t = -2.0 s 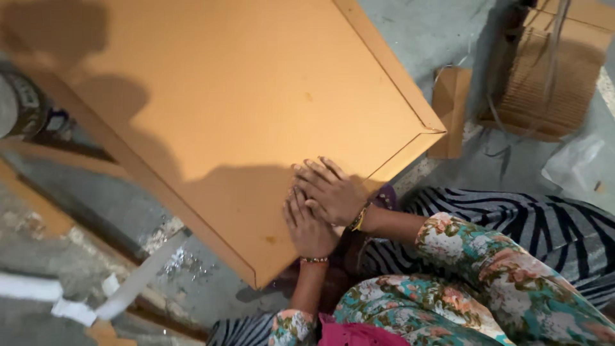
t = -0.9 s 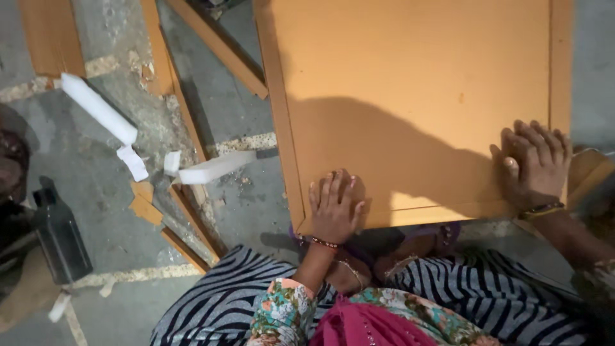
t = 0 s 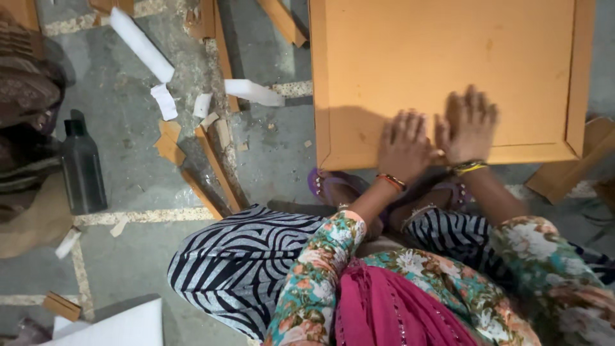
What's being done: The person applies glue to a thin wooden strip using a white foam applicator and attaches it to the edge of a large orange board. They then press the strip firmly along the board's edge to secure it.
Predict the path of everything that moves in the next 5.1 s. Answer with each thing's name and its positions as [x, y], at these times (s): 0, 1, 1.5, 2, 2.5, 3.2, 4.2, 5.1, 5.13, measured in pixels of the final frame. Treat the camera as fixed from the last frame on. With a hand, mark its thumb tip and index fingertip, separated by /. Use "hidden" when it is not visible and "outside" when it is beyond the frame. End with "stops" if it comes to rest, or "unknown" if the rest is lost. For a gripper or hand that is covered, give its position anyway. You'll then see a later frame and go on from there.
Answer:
orange-brown edge strip: [447, 155] [453, 164] [460, 165] [456, 170] [451, 167] [444, 166] [448, 155] stops
left hand: [435, 149]/[419, 118] [402, 167]/[401, 137] [387, 156]/[387, 135] [386, 156]/[387, 137] [416, 157]/[408, 126] [418, 154]/[416, 126] [382, 136]/[376, 114] [412, 143]/[406, 117] [411, 143]/[406, 118]
right hand: [445, 119]/[459, 95] [449, 132]/[449, 111] [514, 134]/[513, 112] [513, 138]/[510, 119] [412, 152]/[420, 118] [396, 154]/[399, 120] [471, 138]/[467, 108] [391, 153]/[393, 120] [391, 154]/[393, 121]

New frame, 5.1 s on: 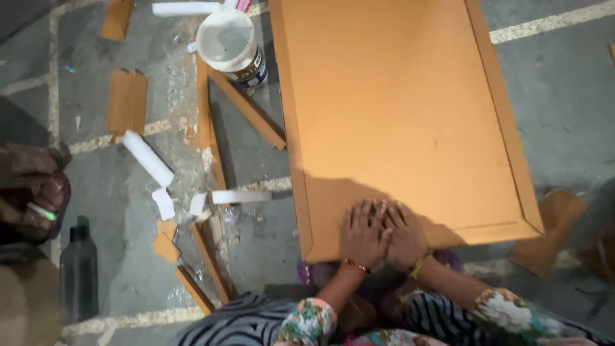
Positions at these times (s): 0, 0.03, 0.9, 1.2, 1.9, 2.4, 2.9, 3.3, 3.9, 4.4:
orange-brown edge strip: [423, 241] [423, 241] [426, 252] [437, 244] [433, 239] [419, 238] [417, 235] [423, 242] [442, 242] [427, 252]
left hand: [391, 230]/[382, 205] [390, 230]/[381, 205] [379, 242]/[372, 215] [366, 231]/[356, 207] [364, 228]/[356, 206] [390, 224]/[376, 201] [390, 223]/[376, 201] [387, 226]/[379, 207] [349, 216]/[344, 204] [364, 235]/[354, 215]
right hand: [374, 238]/[370, 208] [374, 240]/[370, 209] [393, 243]/[386, 216] [474, 215]/[471, 188] [471, 204]/[467, 183] [388, 223]/[386, 191] [381, 218]/[381, 192] [388, 221]/[386, 196] [513, 195]/[521, 174] [512, 203]/[524, 186]

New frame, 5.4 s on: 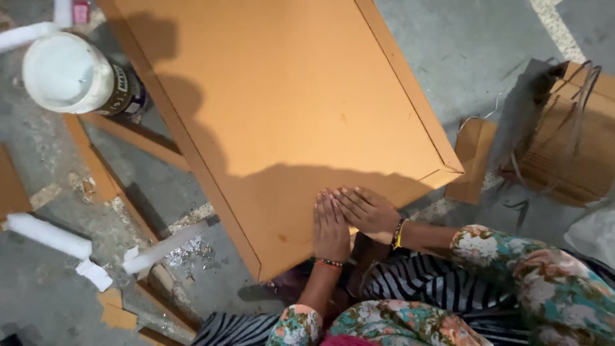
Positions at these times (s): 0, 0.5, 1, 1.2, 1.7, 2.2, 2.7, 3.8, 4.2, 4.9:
orange-brown edge strip: [361, 221] [358, 216] [373, 211] [370, 211] [360, 215] [365, 214] [362, 217] [371, 219] [370, 232] [369, 230]
left hand: [342, 218]/[330, 195] [343, 235]/[326, 200] [307, 253]/[300, 218] [308, 248]/[298, 218] [305, 250]/[294, 219] [334, 216]/[320, 192] [334, 219]/[319, 195] [316, 258]/[299, 221] [320, 267]/[304, 234] [341, 250]/[319, 210]
right hand: [353, 219]/[338, 198] [365, 218]/[340, 199] [425, 195]/[390, 172] [419, 187]/[390, 172] [396, 208]/[376, 168] [347, 219]/[327, 195] [350, 221]/[325, 196] [407, 210]/[382, 182] [403, 226]/[378, 193] [346, 254]/[324, 210]

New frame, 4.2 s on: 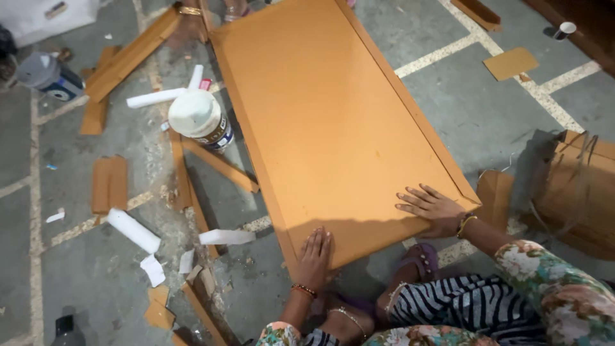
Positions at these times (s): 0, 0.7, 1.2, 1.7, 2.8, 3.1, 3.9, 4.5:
orange-brown edge strip: [386, 240] [385, 235] [386, 229] [385, 234] [388, 228] [384, 234] [373, 230] [384, 228]
left hand: [337, 272]/[327, 233] [359, 254]/[343, 213] [363, 242]/[343, 205] [345, 261]/[335, 224] [355, 253]/[344, 216] [368, 239]/[357, 205] [360, 233]/[349, 202] [346, 255]/[341, 219]
right hand: [418, 239]/[395, 204] [363, 253]/[348, 211] [366, 247]/[349, 207] [405, 239]/[382, 215] [402, 237]/[380, 200] [385, 243]/[363, 208] [374, 242]/[355, 208] [416, 220]/[395, 194]

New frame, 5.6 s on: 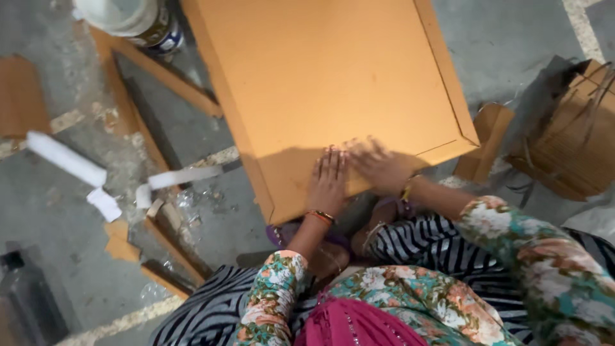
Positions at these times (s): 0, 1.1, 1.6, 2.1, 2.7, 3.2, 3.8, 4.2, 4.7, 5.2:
orange-brown edge strip: [375, 181] [374, 167] [389, 170] [381, 168] [370, 176] stops
left hand: [349, 191]/[337, 154] [325, 188]/[327, 159] [343, 196]/[336, 165] [343, 194]/[338, 166] [348, 191]/[352, 163] [350, 191]/[354, 170] [340, 205]/[348, 184] [339, 195]/[346, 177] [342, 201]/[346, 178] [357, 202]/[343, 161]
right hand: [369, 185]/[350, 153] [397, 167]/[377, 143] [431, 162]/[413, 132] [413, 169]/[399, 129] [363, 176]/[344, 148] [366, 179]/[341, 151] [406, 179]/[384, 146] [409, 169]/[391, 137] [402, 181]/[383, 138] [350, 199]/[341, 148]

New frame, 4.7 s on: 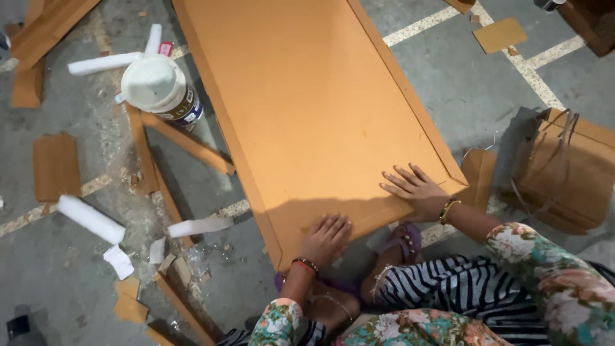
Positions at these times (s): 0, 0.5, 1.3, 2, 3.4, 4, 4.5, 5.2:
orange-brown edge strip: [373, 222] [369, 222] [369, 233] [367, 221] [369, 223] [370, 230] [353, 222] [357, 218]
left hand: [344, 246]/[348, 222] [360, 247]/[344, 206] [366, 256]/[366, 240] [377, 211]/[386, 198] [352, 232]/[326, 199] [337, 257]/[324, 209] [309, 252]/[297, 211] [315, 250]/[302, 209]
right hand: [402, 225]/[381, 183] [353, 242]/[341, 194] [362, 241]/[341, 204] [376, 230]/[353, 201] [354, 236]/[333, 201] [364, 245]/[343, 208] [390, 218]/[370, 183] [391, 219]/[373, 178]

